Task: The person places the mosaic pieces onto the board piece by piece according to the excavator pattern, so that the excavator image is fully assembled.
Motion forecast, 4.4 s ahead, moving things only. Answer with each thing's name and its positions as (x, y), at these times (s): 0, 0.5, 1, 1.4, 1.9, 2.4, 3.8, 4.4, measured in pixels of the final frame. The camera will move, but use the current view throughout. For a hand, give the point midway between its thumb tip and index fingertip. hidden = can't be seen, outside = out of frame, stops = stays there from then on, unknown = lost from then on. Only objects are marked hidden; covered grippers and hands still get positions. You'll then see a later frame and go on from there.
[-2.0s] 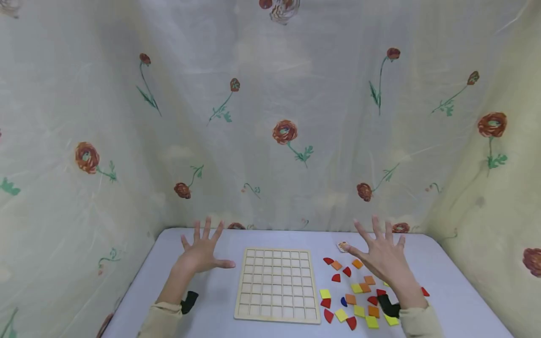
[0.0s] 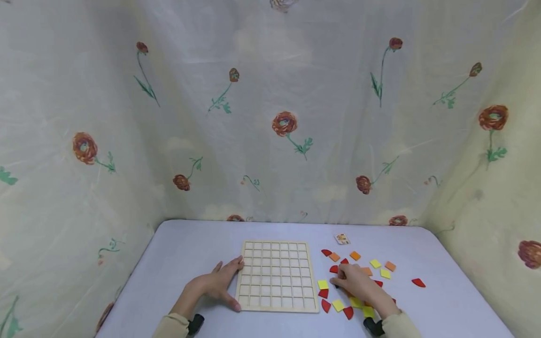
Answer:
blue semicircle tile: (338, 286) (336, 283) (329, 277) (309, 263) (306, 262) stops
right hand: (336, 275) (334, 277) (328, 271) (311, 259) (307, 257) (304, 257) (322, 274) (323, 276)

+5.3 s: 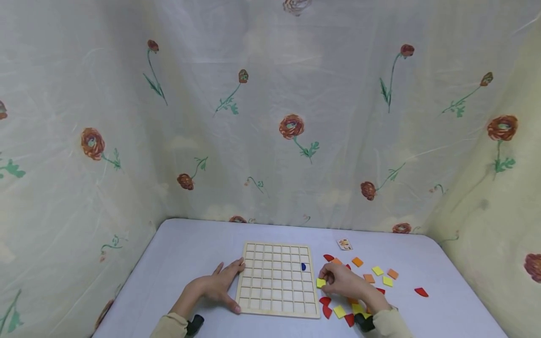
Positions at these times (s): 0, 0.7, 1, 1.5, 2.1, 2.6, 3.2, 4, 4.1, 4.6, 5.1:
yellow square tile: (321, 283) (307, 276) stops
orange square tile: (358, 262) (358, 262) (358, 262) (357, 262) (357, 262) (352, 259) (306, 262) (296, 266) stops
right hand: (322, 277) (310, 269) (310, 269) (334, 251) (357, 257) (350, 255) (308, 256) (299, 260) (299, 260) (327, 257) (363, 269)

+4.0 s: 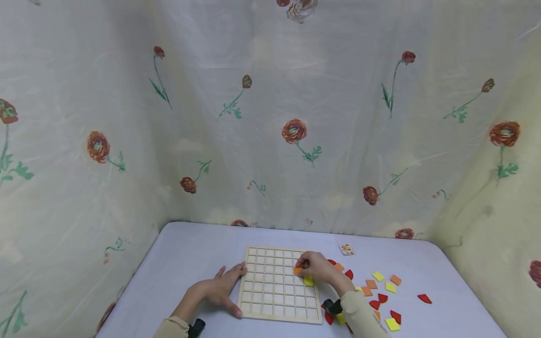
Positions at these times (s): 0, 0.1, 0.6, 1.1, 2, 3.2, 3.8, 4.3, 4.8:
orange square tile: hidden hidden hidden (371, 283) (332, 275) (299, 279) stops
orange square tile: (339, 267) (339, 267) (339, 267) (339, 267) (339, 267) (339, 267) (338, 267) (328, 265) (292, 277)
right hand: (301, 264) (301, 264) (329, 262) (366, 274) (332, 270) (308, 266) (338, 261) (328, 260) (296, 271)

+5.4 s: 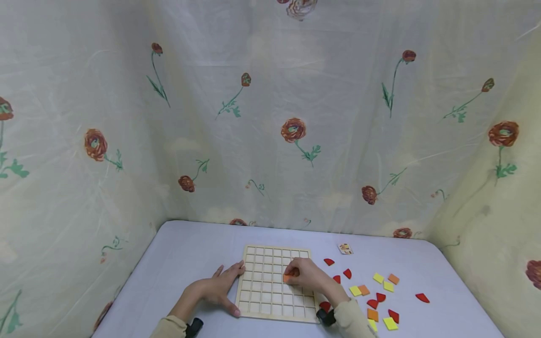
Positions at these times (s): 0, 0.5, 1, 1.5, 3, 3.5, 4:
orange square tile: (363, 290) (364, 290) (364, 290) (352, 281) (277, 277) stops
right hand: (290, 270) (322, 270) (362, 282) (350, 275) (282, 270) (332, 280) (351, 293)

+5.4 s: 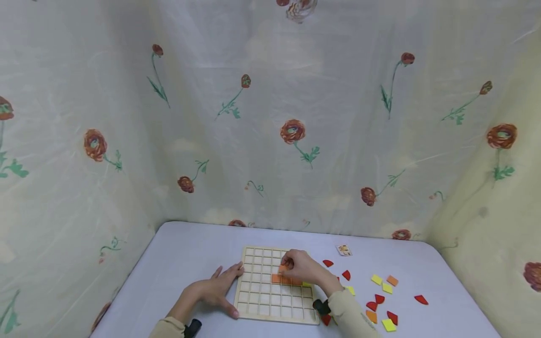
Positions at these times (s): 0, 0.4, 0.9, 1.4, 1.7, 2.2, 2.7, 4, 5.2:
red quarter-circle tile: (328, 263) (328, 263) (328, 263) (327, 262) (326, 262) (326, 261) (298, 268) (286, 271) (286, 271)
right hand: (287, 263) (279, 263) (281, 261) (317, 253) (329, 256) (329, 257) (303, 261) (301, 258) (345, 268)

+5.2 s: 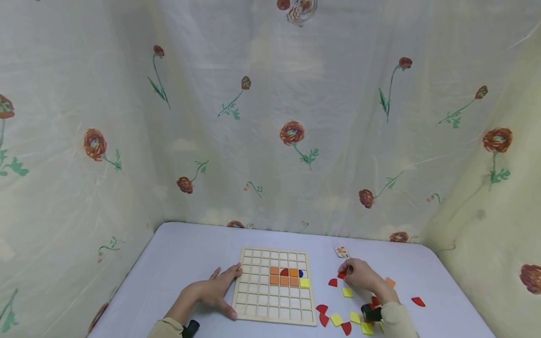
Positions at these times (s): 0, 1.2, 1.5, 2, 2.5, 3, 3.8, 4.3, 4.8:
red quarter-circle tile: (342, 274) (280, 289) (275, 289) stops
yellow square tile: (347, 292) (347, 292) (347, 292) (347, 292) (347, 292) (347, 292) (307, 290) (285, 290) (284, 290)
right hand: (343, 269) (285, 281) (281, 282) (280, 281) (322, 278) (346, 284) (309, 282) (288, 283) (293, 279)

